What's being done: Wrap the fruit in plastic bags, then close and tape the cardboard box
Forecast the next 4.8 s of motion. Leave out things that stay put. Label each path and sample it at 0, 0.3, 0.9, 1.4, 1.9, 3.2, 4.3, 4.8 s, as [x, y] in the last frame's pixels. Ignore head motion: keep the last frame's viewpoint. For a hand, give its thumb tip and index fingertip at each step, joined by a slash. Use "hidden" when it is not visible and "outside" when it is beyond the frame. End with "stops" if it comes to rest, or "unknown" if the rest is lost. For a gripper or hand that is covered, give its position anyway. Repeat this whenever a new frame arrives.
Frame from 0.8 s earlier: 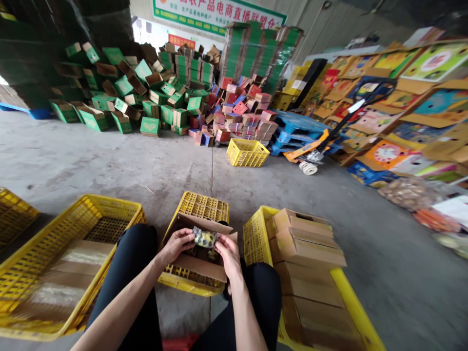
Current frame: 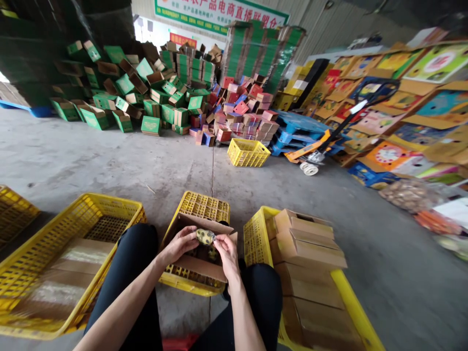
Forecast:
spotted yellow-green fruit in a plastic bag: [205, 237] [203, 237] [203, 237] [204, 237] [204, 238] [204, 236] [199, 242] [197, 243]
left hand: [196, 233]/[196, 229] [196, 234]/[195, 229] [200, 242]/[196, 221] [200, 241]/[201, 232] [199, 238]/[201, 233] [200, 238]/[199, 236] [190, 240]/[193, 231] [191, 250]/[191, 252]
right hand: [214, 239]/[214, 240] [210, 241]/[211, 242] [210, 241]/[212, 230] [209, 244]/[213, 228] [209, 244]/[214, 227] [209, 242]/[212, 231] [206, 259]/[204, 250] [204, 253]/[206, 251]

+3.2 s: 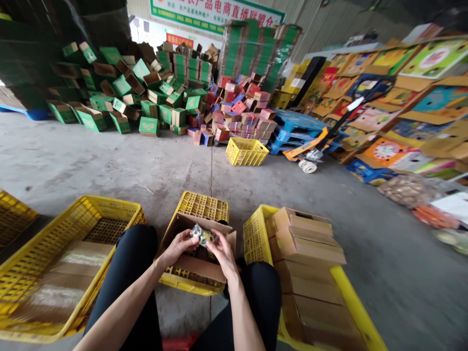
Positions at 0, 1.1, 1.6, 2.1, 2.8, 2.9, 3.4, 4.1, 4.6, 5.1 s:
spotted yellow-green fruit in a plastic bag: [203, 236] [199, 242] [196, 243] [197, 244] [196, 237] stops
small brown cardboard box: [198, 251] [198, 251] [198, 251] [198, 251] [195, 247] [194, 247] [196, 245] [196, 240] [196, 243] [197, 245]
left hand: [198, 238]/[198, 236] [189, 240]/[192, 230] [191, 250]/[190, 252] [191, 249]/[195, 250] [165, 220]/[166, 214] [164, 222]/[166, 219] [171, 227]/[172, 229] [174, 224]/[176, 228] [176, 232]/[173, 229] [175, 233]/[173, 230]
right hand: [208, 241]/[210, 230] [205, 258]/[203, 250] [203, 253]/[205, 250] [202, 250]/[201, 256] [233, 242]/[236, 239] [234, 242]/[234, 241] [237, 245]/[235, 242] [209, 237]/[207, 223] [214, 234]/[210, 225] [228, 244]/[224, 243]

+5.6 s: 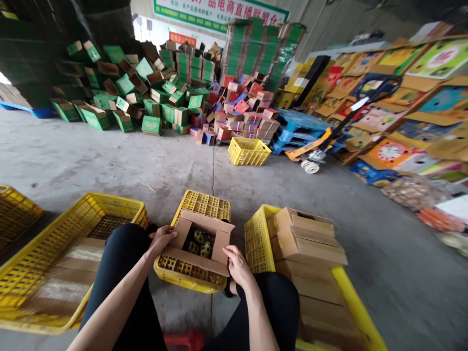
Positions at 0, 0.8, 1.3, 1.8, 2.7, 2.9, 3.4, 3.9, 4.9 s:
right hand: [231, 262]/[219, 249] [223, 250]/[227, 244] [223, 243]/[234, 228] unknown

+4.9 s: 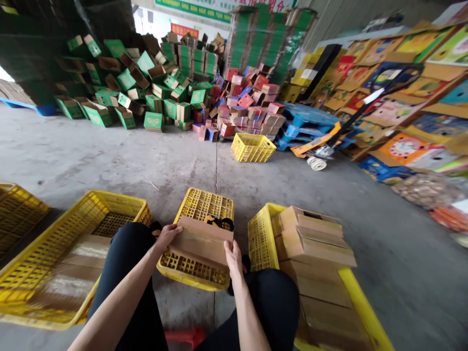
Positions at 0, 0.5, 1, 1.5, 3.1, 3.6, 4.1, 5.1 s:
left hand: [184, 228]/[184, 227] [185, 228]/[183, 230] [188, 229]/[183, 229] [187, 228]/[183, 228] [188, 230]/[183, 223] [187, 230]/[183, 217] [188, 231]/[181, 220] [191, 248]/[187, 221]

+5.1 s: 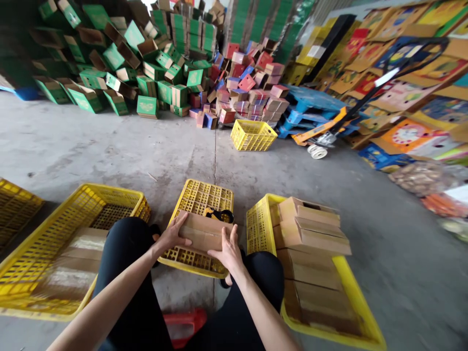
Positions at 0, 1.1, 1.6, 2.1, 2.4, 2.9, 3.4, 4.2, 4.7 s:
left hand: [190, 241]/[186, 214] [187, 228]/[175, 210] [183, 226]/[180, 220] [192, 229]/[183, 213] [194, 234]/[186, 214] [201, 248]/[203, 228] unknown
right hand: [210, 253]/[224, 228] [208, 257]/[206, 222] [207, 256]/[206, 223] [205, 256]/[204, 222] [205, 255]/[204, 221] [203, 258]/[206, 223] [228, 238]/[229, 243] [228, 219]/[226, 217] [216, 216]/[218, 211]

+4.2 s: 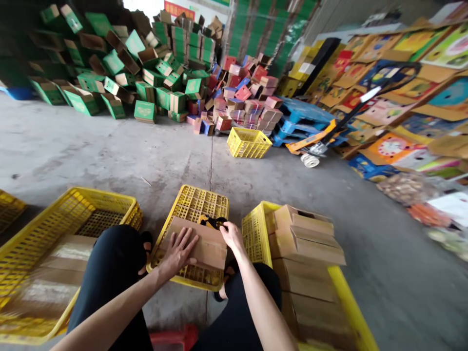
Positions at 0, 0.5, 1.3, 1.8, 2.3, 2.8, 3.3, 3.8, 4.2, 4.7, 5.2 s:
yellow and black tape dispenser: [214, 222] [210, 219] [207, 234] [208, 233] [207, 233] [204, 234] [204, 233] [206, 235] [199, 231] stops
left hand: [195, 257]/[198, 236] [198, 259]/[199, 233] [195, 258]/[197, 234] [183, 220]/[186, 227] [186, 227]/[183, 227] [182, 225]/[179, 227] [175, 221]/[172, 222] [158, 219]/[160, 218] [151, 218]/[154, 218] [151, 221]/[154, 220] [154, 224]/[156, 224]
right hand: [222, 226]/[221, 224] [210, 223]/[212, 217] [198, 229]/[205, 234] [200, 229]/[203, 232] [198, 231]/[202, 233] [195, 229]/[202, 234] [195, 230]/[204, 235] [195, 230]/[204, 237] [188, 230]/[197, 235] stops

